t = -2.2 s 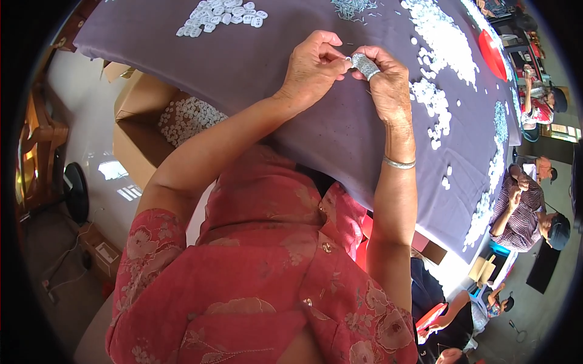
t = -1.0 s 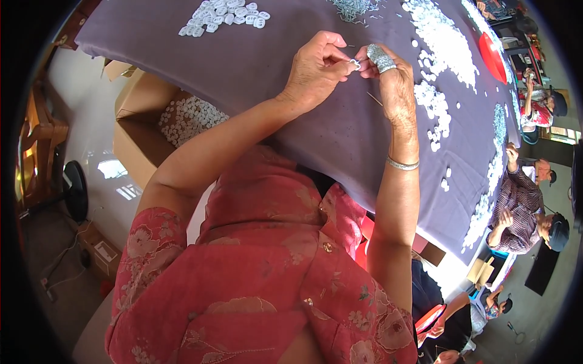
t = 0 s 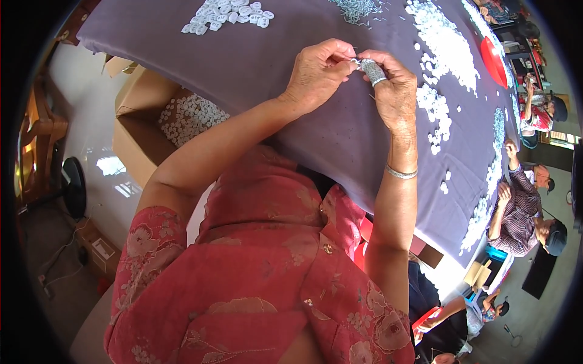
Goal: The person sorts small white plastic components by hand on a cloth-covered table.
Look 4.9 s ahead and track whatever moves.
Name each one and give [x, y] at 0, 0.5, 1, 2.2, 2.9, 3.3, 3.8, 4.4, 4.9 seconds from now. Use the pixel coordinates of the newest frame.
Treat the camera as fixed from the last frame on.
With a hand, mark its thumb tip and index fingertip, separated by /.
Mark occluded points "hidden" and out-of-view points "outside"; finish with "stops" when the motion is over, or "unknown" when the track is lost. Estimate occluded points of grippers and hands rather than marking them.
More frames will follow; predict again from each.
small white plastic insert: [356, 62] [355, 63] [354, 63] [353, 60] [322, 26] [336, 38] [351, 54] [360, 64] [362, 64]
small metal pin: hidden hidden hidden [357, 57] [339, 72] [352, 62] [368, 50] [368, 52] [366, 55]
left hand: [355, 64]/[355, 56] [354, 66]/[358, 60] [354, 64]/[356, 60] [350, 61]/[354, 57] [322, 32]/[323, 24] [334, 37]/[338, 33] [349, 53]/[354, 43] [359, 63]/[361, 51] [362, 63]/[364, 47]
right hand: [370, 68]/[362, 56] [369, 69]/[363, 55] [369, 69]/[362, 54] [367, 65]/[366, 47] [374, 66]/[366, 57] [354, 74]/[342, 70] [370, 57]/[370, 54] [380, 55]/[376, 52] [378, 55]/[369, 53]

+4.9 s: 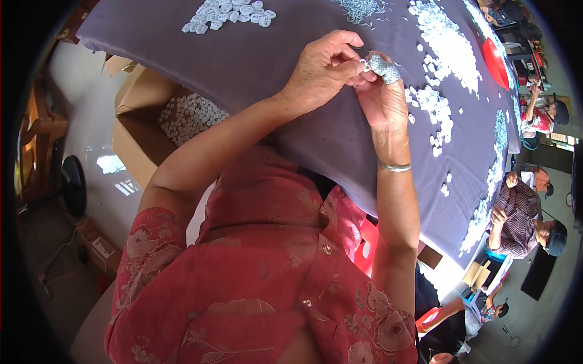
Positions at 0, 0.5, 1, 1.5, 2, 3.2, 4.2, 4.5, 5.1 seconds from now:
small white plastic insert: [365, 66] [365, 65] [365, 64] [359, 63] [356, 58] [359, 57] [356, 59] [359, 63] [361, 68]
small metal pin: [369, 56] [370, 54] [370, 53] [360, 57] [358, 52] [359, 55] hidden hidden hidden
right hand: [382, 56]/[372, 54] [384, 56]/[375, 54] [377, 58]/[374, 54] [368, 59]/[368, 55] [368, 57]/[364, 54] [374, 60]/[364, 55] [365, 57]/[361, 55] [372, 64]/[362, 57] [376, 72]/[364, 66]

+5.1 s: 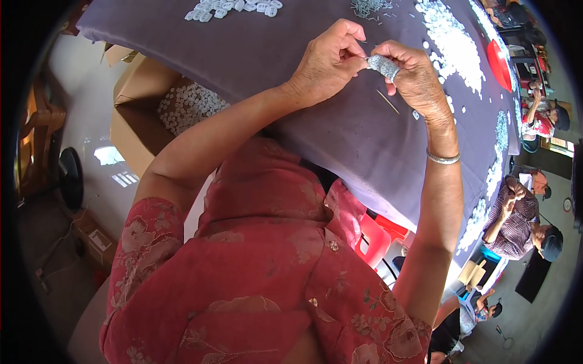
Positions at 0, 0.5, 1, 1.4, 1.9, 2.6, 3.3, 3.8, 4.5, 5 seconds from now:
small white plastic insert: [367, 62] [368, 60] [374, 54] [374, 52] [369, 48] [352, 43] [361, 53] [362, 55] [363, 56] [370, 61]
left hand: [365, 62]/[362, 41] [367, 60]/[363, 38] [373, 54]/[367, 33] [373, 53]/[367, 32] [365, 49]/[372, 41] [348, 45]/[354, 37] [359, 53]/[365, 47] [360, 55]/[366, 49] [361, 57]/[367, 51] [369, 63]/[375, 57]
right hand: [383, 67]/[371, 60] [392, 65]/[374, 57] [396, 50]/[387, 32] [393, 43]/[384, 45] [444, 69]/[431, 65] [456, 141]/[452, 127] [439, 122]/[437, 113] [429, 129]/[430, 126] [423, 126]/[420, 117] [418, 134]/[422, 128]

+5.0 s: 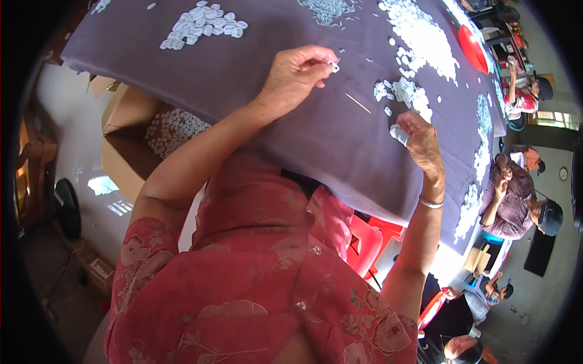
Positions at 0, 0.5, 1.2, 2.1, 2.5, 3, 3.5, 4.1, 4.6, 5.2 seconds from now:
small white plastic insert: [333, 66] [334, 69] [333, 69] [333, 70] [332, 68] [328, 68] [327, 70] [325, 67] [326, 76] [325, 80]
white oval plastic shell: [394, 128] [354, 55] [341, 57] [338, 58] [334, 61] [329, 62] [329, 66] [326, 65] [326, 75] [325, 80]
left hand: [332, 68]/[338, 62] [334, 72]/[339, 65] [332, 69]/[337, 64] [330, 69]/[335, 64] [330, 69]/[332, 57] [326, 67]/[328, 52] [325, 68]/[332, 61] [322, 60]/[327, 60] [323, 68]/[325, 67] [324, 76]/[323, 74]
right hand: [395, 130]/[398, 124] [367, 59]/[364, 53] [353, 59]/[350, 55] [349, 59]/[349, 54] [344, 63]/[344, 58] [338, 65]/[339, 61] [337, 68]/[335, 65] [329, 74]/[335, 65] [318, 81]/[331, 70] [317, 87]/[333, 82]

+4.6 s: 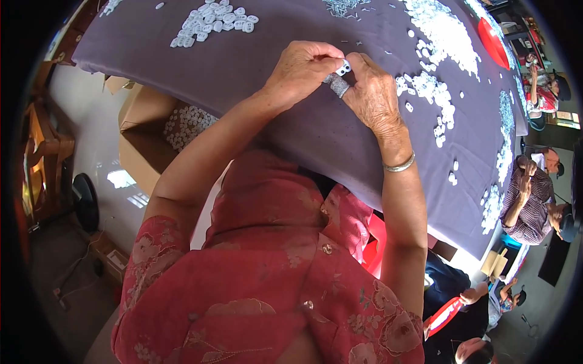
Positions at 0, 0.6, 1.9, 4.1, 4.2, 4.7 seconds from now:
small white plastic insert: [343, 69] [342, 74] [300, 44] [243, 36] stops
white oval plastic shell: [343, 68] [342, 74] [300, 44] [243, 36] stops
small white plastic insert: hidden hidden hidden [368, 77] [368, 79] [366, 89]
left hand: [340, 61]/[343, 61] [342, 69]/[341, 67] [291, 39]/[293, 39] [364, 76]/[365, 59] [365, 79]/[367, 61] [364, 84]/[373, 69]
right hand: [335, 75]/[348, 63] [335, 81]/[351, 76] [338, 107]/[357, 110] [383, 79]/[375, 71] [385, 82]/[376, 73] [373, 90]/[370, 82]

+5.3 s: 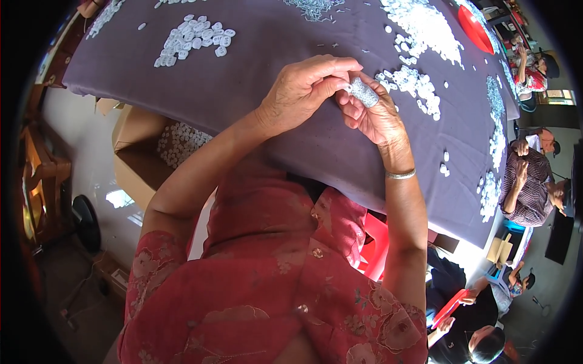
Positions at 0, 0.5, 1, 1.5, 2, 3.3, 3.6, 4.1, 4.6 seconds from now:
small white plastic insert: [349, 87] [356, 80] [346, 72] [335, 73] [323, 64] [329, 70] stops
left hand: [345, 83]/[357, 68] [346, 77]/[356, 63] [343, 77]/[347, 68] [331, 73]/[334, 70] [317, 59]/[324, 58] [325, 69]/[328, 57] stops
right hand: [358, 86]/[345, 75] [366, 80]/[352, 73] [357, 75]/[350, 70] [344, 80]/[339, 75] [391, 56]/[383, 44] [342, 56]/[339, 49] [340, 57]/[335, 54] [337, 59]/[332, 52] [335, 59]/[331, 55]

